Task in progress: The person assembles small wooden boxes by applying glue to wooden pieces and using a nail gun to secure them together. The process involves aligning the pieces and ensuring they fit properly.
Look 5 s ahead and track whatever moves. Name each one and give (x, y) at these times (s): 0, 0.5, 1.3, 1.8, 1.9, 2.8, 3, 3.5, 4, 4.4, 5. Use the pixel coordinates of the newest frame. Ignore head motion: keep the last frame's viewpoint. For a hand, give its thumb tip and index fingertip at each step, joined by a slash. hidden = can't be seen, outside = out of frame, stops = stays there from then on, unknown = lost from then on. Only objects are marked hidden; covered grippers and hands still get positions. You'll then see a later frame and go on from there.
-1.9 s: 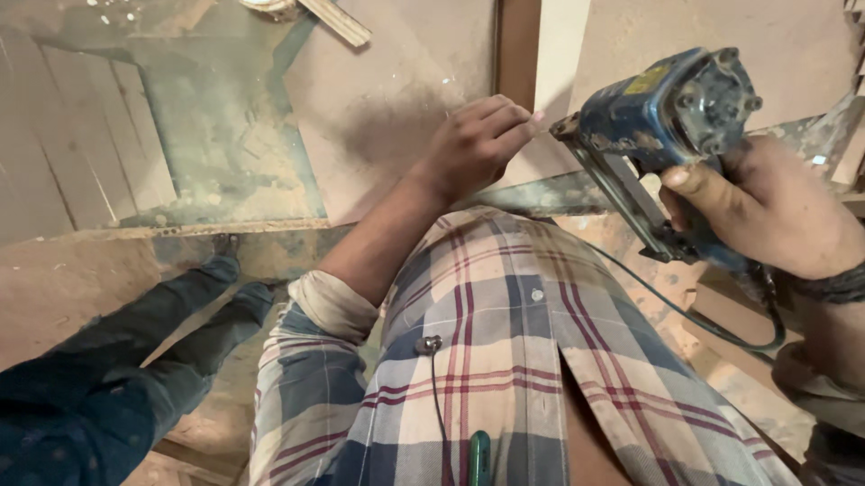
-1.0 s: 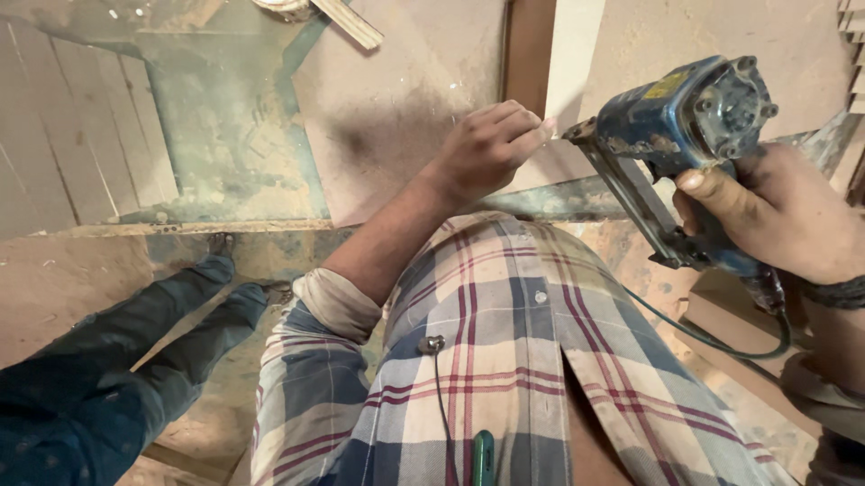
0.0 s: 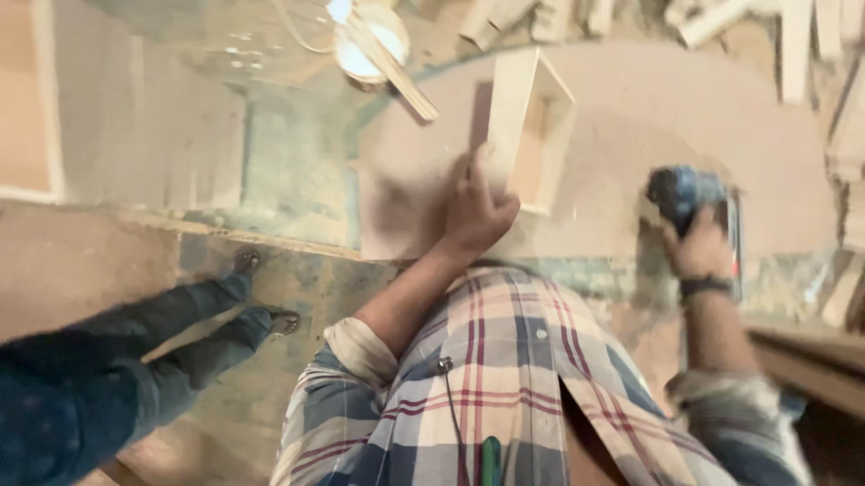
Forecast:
shallow square wooden box: (530, 132) (516, 164) outside outside outside hidden hidden hidden hidden hidden hidden
short grooved wooden strip: hidden hidden hidden hidden hidden hidden hidden hidden outside (540, 93) (564, 179)
grooved wooden strip: hidden hidden hidden hidden hidden hidden hidden hidden (734, 183) (610, 148) (574, 177)
left hand: (510, 192)/(489, 140) (437, 205)/(437, 185) (9, 154)/outside outside outside (435, 223)/(449, 218) (489, 224)/(504, 215) (568, 176)/(567, 167) outside (555, 126)/(565, 105) (562, 198)/(561, 156)
right hand: (655, 221)/(707, 200) (582, 178)/(568, 167) (129, 105)/outside (137, 55)/outside (127, 58)/outside outside (863, 201)/outside (826, 172)/outside (713, 204)/(706, 198) (606, 160)/(599, 163) (555, 205)/(554, 152)

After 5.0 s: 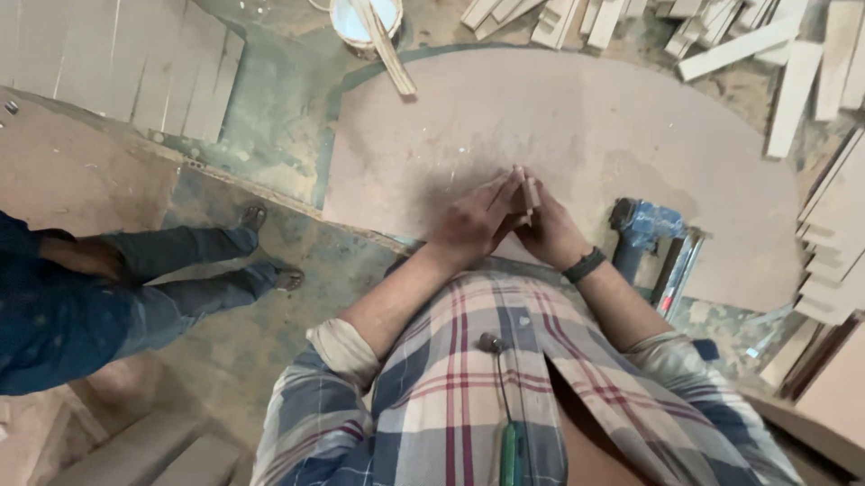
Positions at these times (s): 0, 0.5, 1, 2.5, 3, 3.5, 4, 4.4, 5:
wooden glue stick: (385, 47) (385, 47) (385, 47) (385, 47) (385, 47) (385, 47) outside (404, 40) (442, 144)
short grooved wooden strip: (523, 196) (497, 192) (494, 188) (465, 181) (431, 156) (434, 145) (384, 190) (378, 184) (403, 138)
grooved wooden strip: (532, 196) (503, 192) (499, 190) (470, 183) (434, 158) (437, 147) (387, 192) (380, 186) (406, 139)
left hand: (516, 214)/(519, 172) (482, 213)/(491, 178) (480, 209)/(487, 176) (430, 154)/(431, 143) (407, 143)/(417, 153) (410, 143)/(417, 152) (382, 207)/(374, 190) (373, 205)/(366, 190) (393, 152)/(390, 134)
right hand: (513, 221)/(520, 167) (482, 215)/(500, 165) (480, 214)/(496, 165) (493, 205)/(490, 196) (473, 220)/(512, 150) (488, 204)/(532, 147) (421, 49)/(408, 22) (463, 55)/(451, 35) (487, 198)/(482, 158)

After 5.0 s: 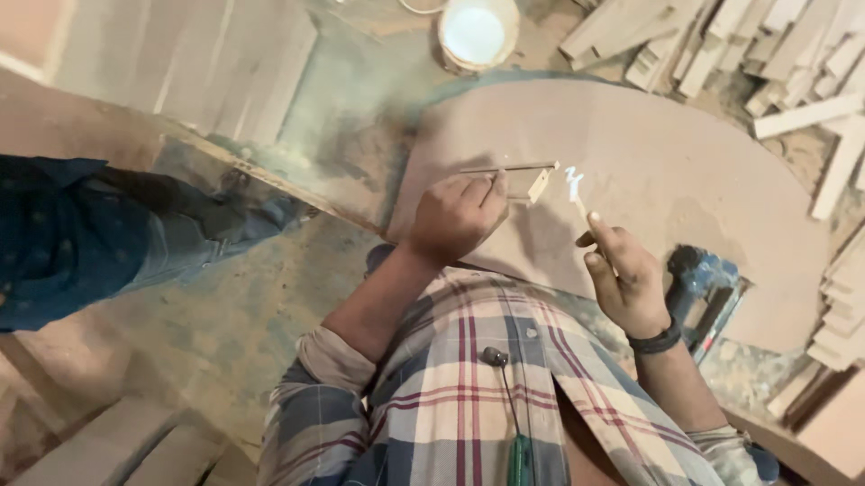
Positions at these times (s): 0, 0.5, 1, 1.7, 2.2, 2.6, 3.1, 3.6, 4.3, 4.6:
wooden glue stick: (584, 209) (571, 240) (588, 226) (612, 184) (614, 231) (610, 231) (603, 229) (588, 222) (507, 61) (486, 53)
short grooved wooden strip: (514, 182) (532, 201) (529, 206) (571, 216) (542, 216) (540, 210) (538, 211) (535, 213) (493, 205) (478, 187)
grooved wooden strip: (516, 184) (534, 204) (531, 208) (573, 216) (544, 217) (541, 212) (538, 212) (535, 214) (496, 207) (485, 187)
left hand: (499, 194)/(500, 176) (516, 206)/(518, 193) (511, 215)/(511, 201) (550, 238)/(549, 214) (546, 237)/(546, 220) (542, 228)/(543, 211) (536, 225)/(538, 210) (527, 224)/(537, 213) (494, 213)/(478, 209) (481, 185)/(468, 186)
right hand: (588, 251)/(591, 212) (593, 272)/(587, 248) (594, 272)/(586, 248) (566, 244)/(582, 183) (616, 256)/(631, 218) (607, 270)/(611, 238) (603, 271)/(605, 239) (598, 267)/(596, 237) (525, 107)/(527, 56) (510, 189)/(513, 154)

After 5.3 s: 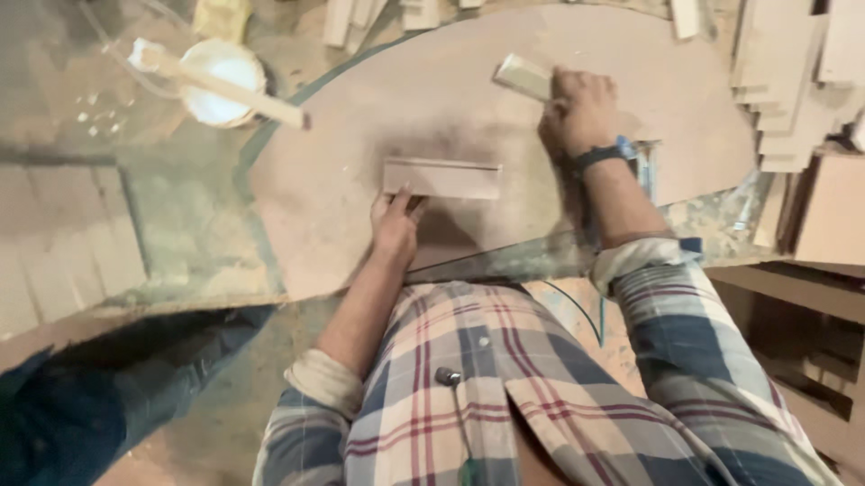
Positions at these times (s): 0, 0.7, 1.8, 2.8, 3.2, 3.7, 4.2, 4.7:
short grooved wooden strip: (442, 178) (458, 191) (451, 191) (452, 190) (453, 189) (454, 186) (445, 193) (445, 193)
grooved wooden strip: (530, 80) (538, 102) (538, 102) (538, 102) (538, 102) (530, 98) (574, 120) (495, 227)
thin square brown panel: (831, 209) (837, 214) (485, 168) (479, 169) (484, 170) (483, 167) (473, 177) (473, 177)
left hand: (407, 186)/(410, 182) (491, 231)/(489, 222) (403, 190)/(394, 185) (395, 183)/(401, 182) (400, 180)/(409, 179) (399, 178)/(408, 173) (392, 207)/(377, 185) (469, 219)/(473, 209)
right hand: (555, 104)/(556, 67) (764, 249)/(808, 238) (502, 176)/(501, 168) (493, 170)/(491, 168) (491, 168)/(491, 167) (547, 120)/(543, 93) (593, 127)/(577, 91) (530, 205)/(516, 203)

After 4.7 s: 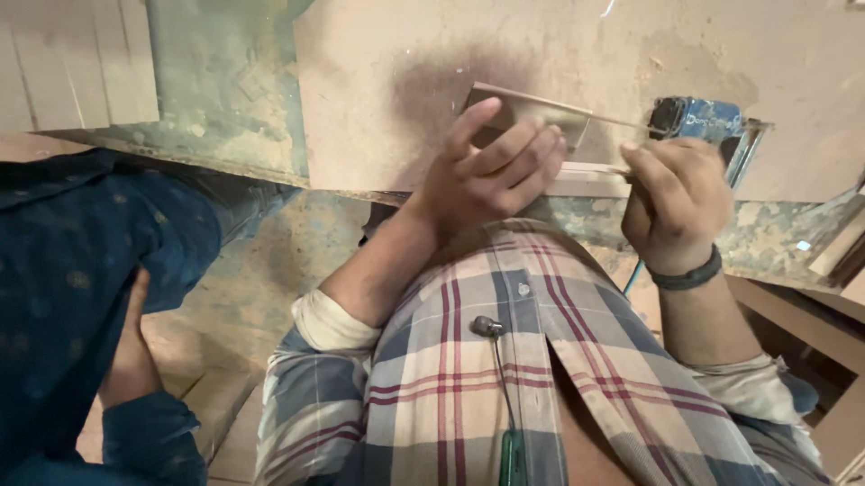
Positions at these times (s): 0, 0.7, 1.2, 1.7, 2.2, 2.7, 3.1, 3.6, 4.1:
short grooved wooden strip: (534, 115) (534, 115) (530, 143) hidden hidden hidden hidden hidden hidden
grooved wooden strip: (584, 175) (677, 149) (554, 119) (547, 117) (551, 120) (554, 121) (559, 122) (555, 124) (588, 131)
left hand: (552, 157)/(561, 147) (512, 114)/(490, 54) (490, 103)/(505, 77) (488, 100)/(507, 83) (491, 104)/(506, 90) stops
right hand: (636, 161)/(623, 153) (650, 173)/(655, 145) (600, 143)/(573, 119) (596, 144)/(565, 120) (599, 147)/(568, 122) (596, 143)/(571, 131) (596, 144)/(573, 134) (581, 153)/(586, 101) (507, 166)/(536, 43)

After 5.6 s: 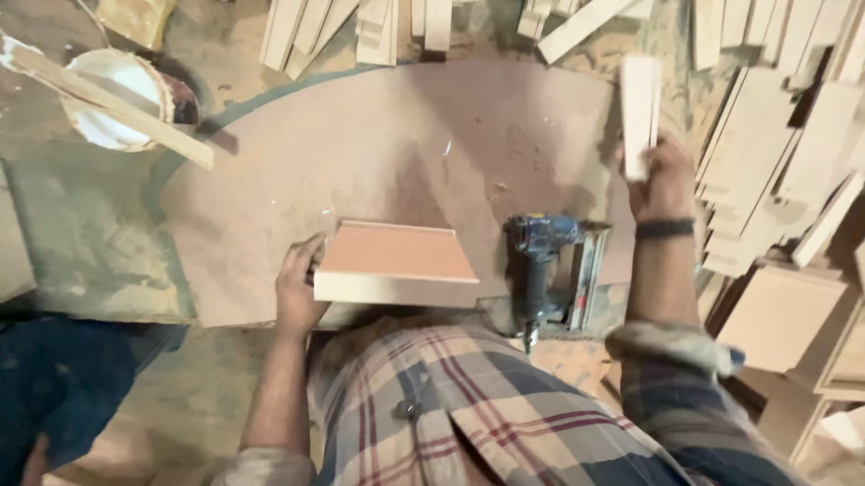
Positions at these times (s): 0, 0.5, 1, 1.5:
grooved wooden strip: (396, 289) (403, 236) (421, 227) (426, 237)
thin square brown panel: (396, 251) (403, 219) (417, 220) (432, 222)
pale wooden strip: (641, 116) (520, 286) (514, 234) (494, 230)
left hand: (335, 265)/(324, 236) (356, 236)/(343, 198) (351, 230)/(347, 212) (350, 238)/(350, 205)
right hand: (647, 143)/(639, 122) (523, 292)/(539, 279) (466, 238)/(475, 226) (458, 244)/(458, 232)

